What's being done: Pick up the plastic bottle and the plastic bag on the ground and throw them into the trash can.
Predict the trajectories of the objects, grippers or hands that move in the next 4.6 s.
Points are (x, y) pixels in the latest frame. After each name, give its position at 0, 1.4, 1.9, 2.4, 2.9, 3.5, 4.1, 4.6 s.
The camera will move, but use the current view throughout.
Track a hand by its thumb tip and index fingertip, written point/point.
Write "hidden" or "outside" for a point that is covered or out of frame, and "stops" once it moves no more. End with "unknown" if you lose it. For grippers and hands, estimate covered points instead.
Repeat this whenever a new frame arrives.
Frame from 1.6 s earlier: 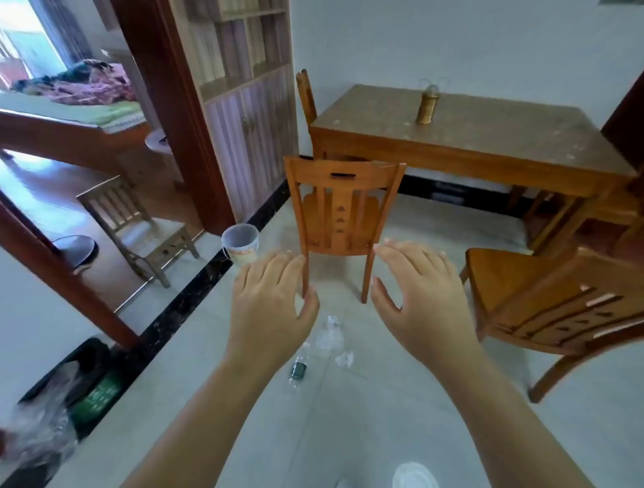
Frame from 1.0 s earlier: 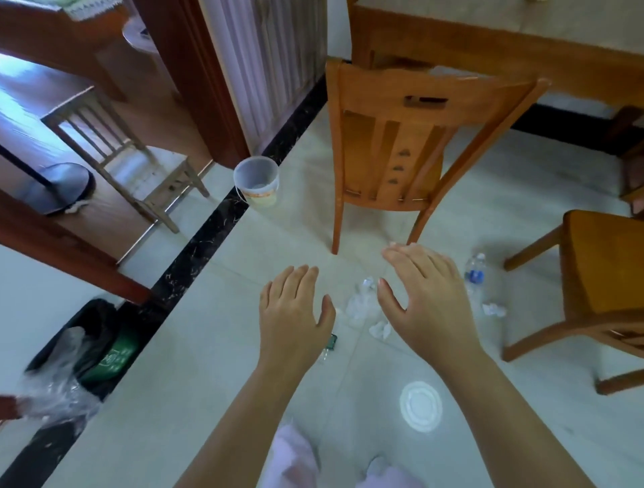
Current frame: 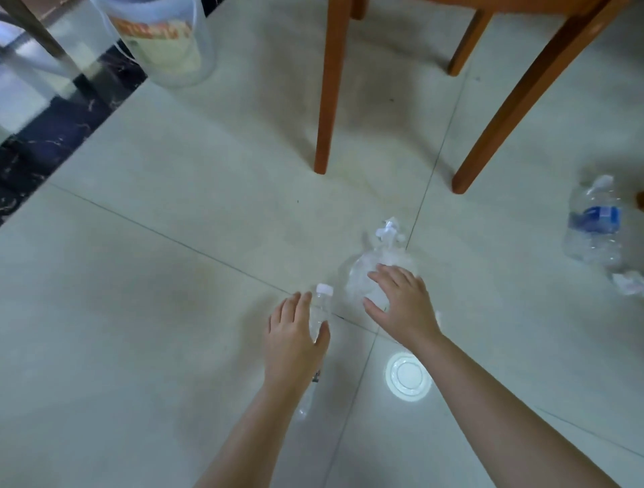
clear plastic bottle with green label: (316, 350) (307, 329) (261, 298) hidden hidden hidden hidden outside
thin clear plastic bag: (371, 277) (350, 276) (314, 247) hidden hidden hidden hidden outside
left hand: (321, 332)/(307, 301) (320, 319)/(292, 289) (286, 284)/(231, 228) unknown
right hand: (365, 299)/(370, 274) (361, 272)/(358, 276) (331, 207)/(327, 205) unknown

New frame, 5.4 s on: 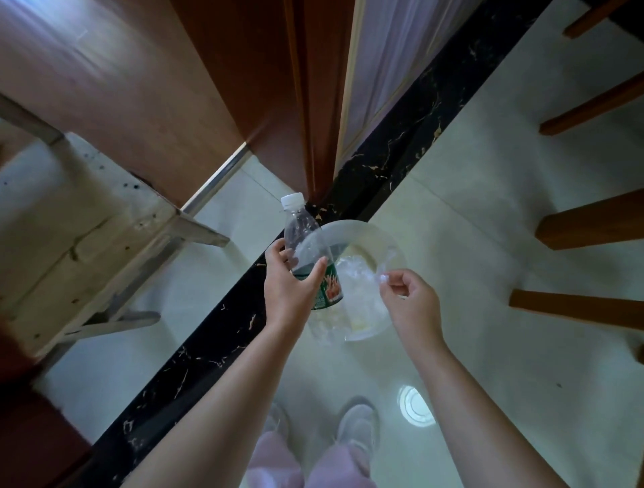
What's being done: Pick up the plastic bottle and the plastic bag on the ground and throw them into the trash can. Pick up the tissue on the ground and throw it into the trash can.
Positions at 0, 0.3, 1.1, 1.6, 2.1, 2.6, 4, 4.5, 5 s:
clear plastic bottle with green label: (316, 277) (324, 273) (330, 278) stops
left hand: (325, 255)/(285, 237) (335, 262)/(302, 244) (347, 352)/(324, 309) unknown
right hand: (382, 277)/(379, 280) (374, 284)/(370, 284) (429, 389)/(439, 360) unknown

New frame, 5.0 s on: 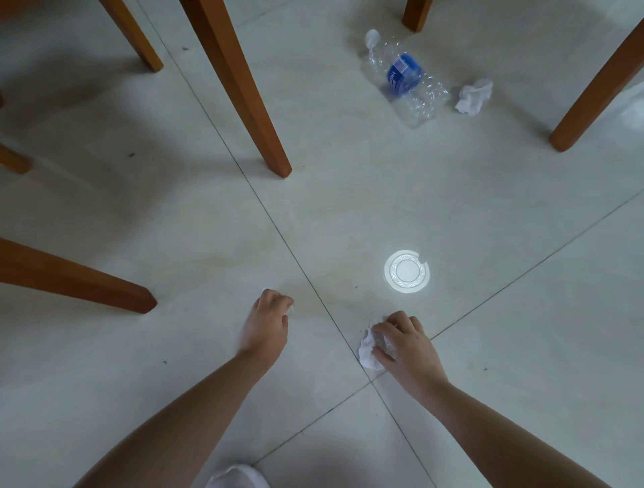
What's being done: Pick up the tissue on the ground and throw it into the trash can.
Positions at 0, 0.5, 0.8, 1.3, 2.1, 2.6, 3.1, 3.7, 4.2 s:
small crumpled white tissue: (285, 307) (290, 310) (275, 286) hidden hidden hidden hidden hidden outside
crumpled white tissue: (374, 347) (372, 340) (401, 298) hidden hidden hidden hidden hidden outside
left hand: (279, 316)/(288, 306) (286, 313)/(297, 312) (288, 281)/(296, 278) unknown
right hand: (378, 347)/(374, 335) (384, 335)/(380, 334) (410, 301)/(406, 300) unknown

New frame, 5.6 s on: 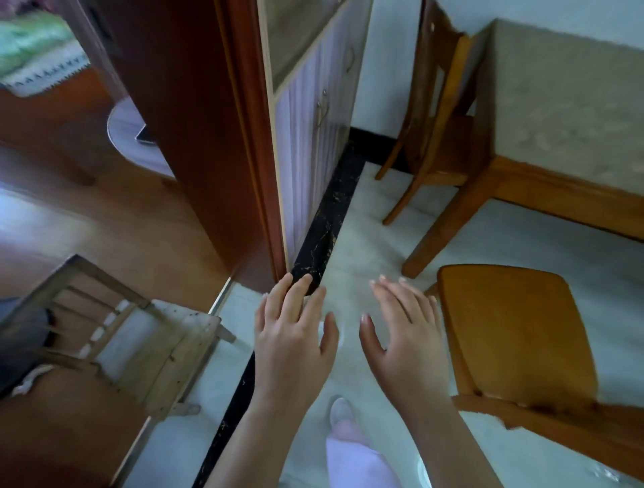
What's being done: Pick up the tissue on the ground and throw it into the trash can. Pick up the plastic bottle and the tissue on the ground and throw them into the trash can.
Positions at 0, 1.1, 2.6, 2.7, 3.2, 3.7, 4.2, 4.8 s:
clear plastic bottle with blue label: (595, 444) (595, 444) (595, 444) (595, 444) (595, 444) (595, 444) (594, 444) (637, 463)

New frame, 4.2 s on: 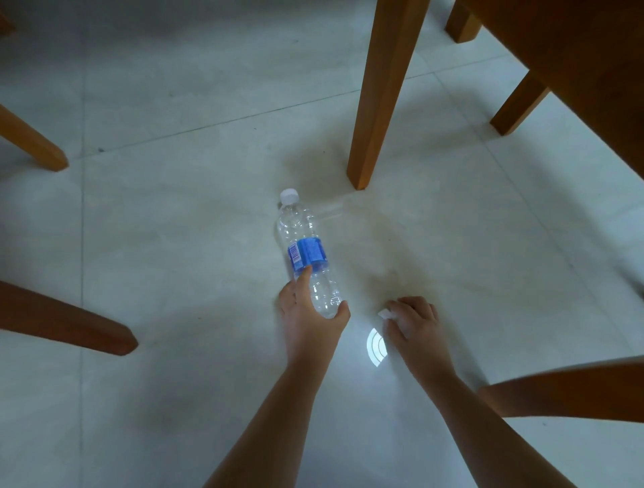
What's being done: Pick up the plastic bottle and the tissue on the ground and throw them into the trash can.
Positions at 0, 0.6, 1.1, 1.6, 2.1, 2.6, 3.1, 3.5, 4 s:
clear plastic bottle with blue label: (307, 256) (283, 246) hidden hidden hidden hidden hidden hidden hidden
crumpled white tissue: (390, 315) (485, 211) hidden hidden hidden hidden hidden hidden hidden
left hand: (342, 305)/(309, 268) (327, 320)/(270, 261) unknown
right hand: (393, 326)/(385, 315) (413, 289)/(414, 268) unknown

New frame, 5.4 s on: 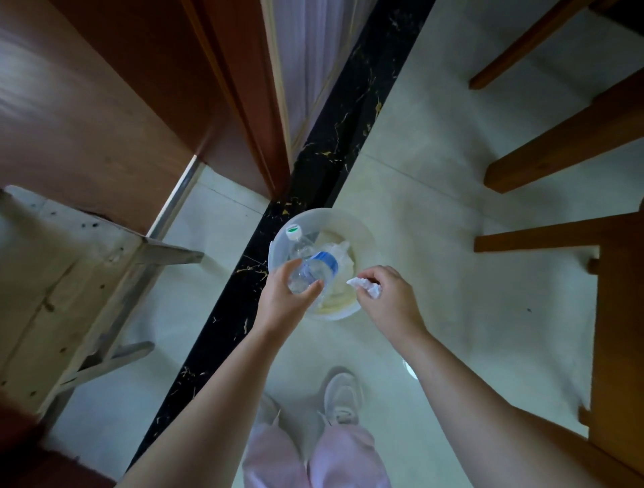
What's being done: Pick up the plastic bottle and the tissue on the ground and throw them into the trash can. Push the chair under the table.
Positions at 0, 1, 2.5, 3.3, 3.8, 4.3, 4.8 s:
clear plastic bottle with blue label: (315, 272) (332, 283) stops
left hand: (323, 279)/(303, 256) (298, 284)/(281, 252) unknown
right hand: (355, 284)/(357, 281) (337, 274)/(342, 252) unknown

